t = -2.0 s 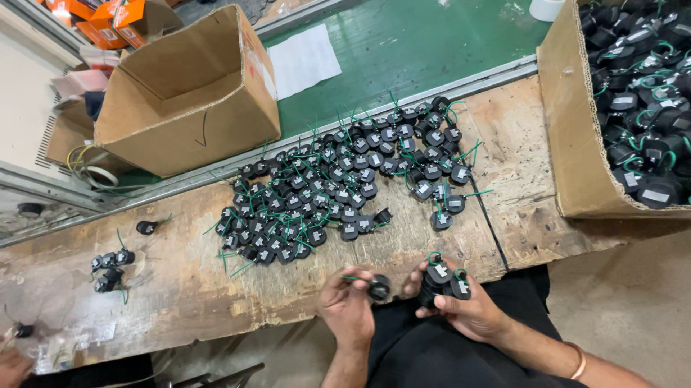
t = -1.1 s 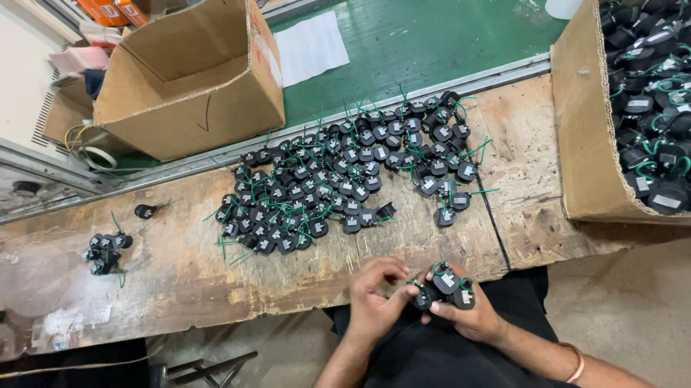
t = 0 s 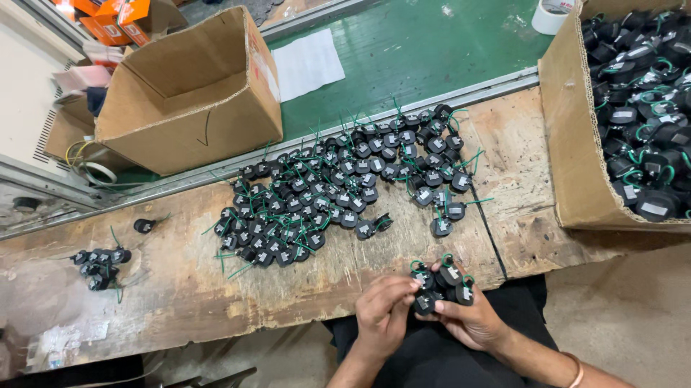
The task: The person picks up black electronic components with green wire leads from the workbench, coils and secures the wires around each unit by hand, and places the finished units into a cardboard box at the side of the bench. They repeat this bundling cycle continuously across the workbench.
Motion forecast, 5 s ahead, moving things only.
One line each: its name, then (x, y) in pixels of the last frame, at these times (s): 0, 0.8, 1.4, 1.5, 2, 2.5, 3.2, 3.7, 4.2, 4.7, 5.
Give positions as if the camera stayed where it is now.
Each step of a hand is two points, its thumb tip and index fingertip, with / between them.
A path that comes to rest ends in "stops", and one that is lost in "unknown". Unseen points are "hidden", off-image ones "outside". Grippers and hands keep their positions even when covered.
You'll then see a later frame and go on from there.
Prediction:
bunch of black components with coiled green wires: (451, 286) (448, 289) (432, 285) (429, 290) (442, 289) (440, 295) hidden hidden hidden hidden hidden
black component with green wire: (421, 279) (421, 291) (404, 283) hidden hidden hidden hidden hidden hidden hidden hidden
black component with green wire: (365, 230) (386, 267) (406, 304) (410, 307) (429, 296) (427, 305) hidden hidden hidden hidden hidden
black component with green wire: (382, 223) (382, 223) (382, 223) (382, 223) (382, 223) (382, 223) (382, 223) (382, 223) (383, 238) (427, 302) (430, 300)
left hand: (414, 291)/(412, 286) (382, 255)/(366, 228) (388, 298)/(376, 286) (409, 299)/(402, 289) (420, 304)/(415, 293) (415, 302)/(398, 295) (357, 266)/(341, 251) (361, 255)/(342, 239) (383, 251)/(383, 238) (404, 277)/(403, 264) (411, 297)/(406, 290)
right hand: (438, 306)/(435, 269) (443, 309)/(432, 271) (432, 305)/(420, 259) (430, 315)/(416, 264) (431, 313)/(426, 262) (432, 319)/(425, 266) unknown

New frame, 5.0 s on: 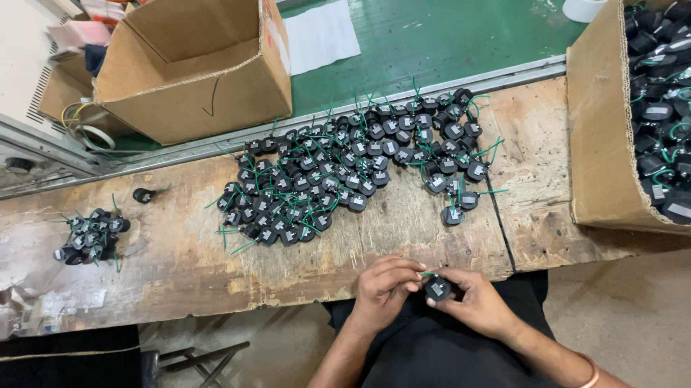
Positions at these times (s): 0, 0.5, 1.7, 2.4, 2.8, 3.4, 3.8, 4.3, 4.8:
black component with green wire: (437, 289) (428, 303) hidden hidden hidden hidden hidden hidden hidden
black component with green wire: (321, 221) (321, 221) (433, 292) (438, 296) (429, 306) (431, 298) hidden hidden hidden
black component with green wire: (289, 236) (289, 236) (289, 236) (289, 236) (300, 255) (397, 303) (432, 312) (426, 314) (454, 302)
left hand: (422, 285)/(418, 277) (404, 274)/(386, 273) (415, 289)/(417, 284) (314, 252)/(309, 252) (317, 249)/(302, 246) (389, 292)/(385, 284) (431, 294)/(435, 287) (431, 309)/(418, 302) (321, 249)/(306, 236)
right hand: (431, 304)/(426, 288) (422, 313)/(419, 289) (426, 306)/(423, 280) (426, 307)/(428, 289) (421, 315)/(409, 299) (416, 321)/(409, 285) (421, 329)/(419, 295) (418, 327)/(418, 304) (424, 316)/(442, 306)

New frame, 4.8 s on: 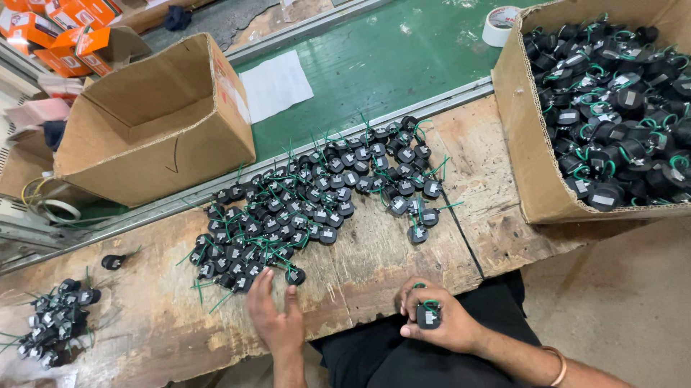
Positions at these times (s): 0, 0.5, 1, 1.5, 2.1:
black component with green wire: (429, 316) (427, 318) (428, 324) (433, 319) (530, 283)
black component with green wire: (295, 276) (277, 294) (403, 319) (409, 312) (499, 265)
left hand: (296, 286)/(280, 274) (283, 293)/(265, 287) (400, 301)/(393, 290) (403, 324)/(394, 315) (305, 288)/(292, 277)
right hand: (401, 335)/(417, 322) (402, 337)/(410, 323) (404, 343)/(397, 305) (408, 331)/(402, 305) (493, 273)/(508, 253)

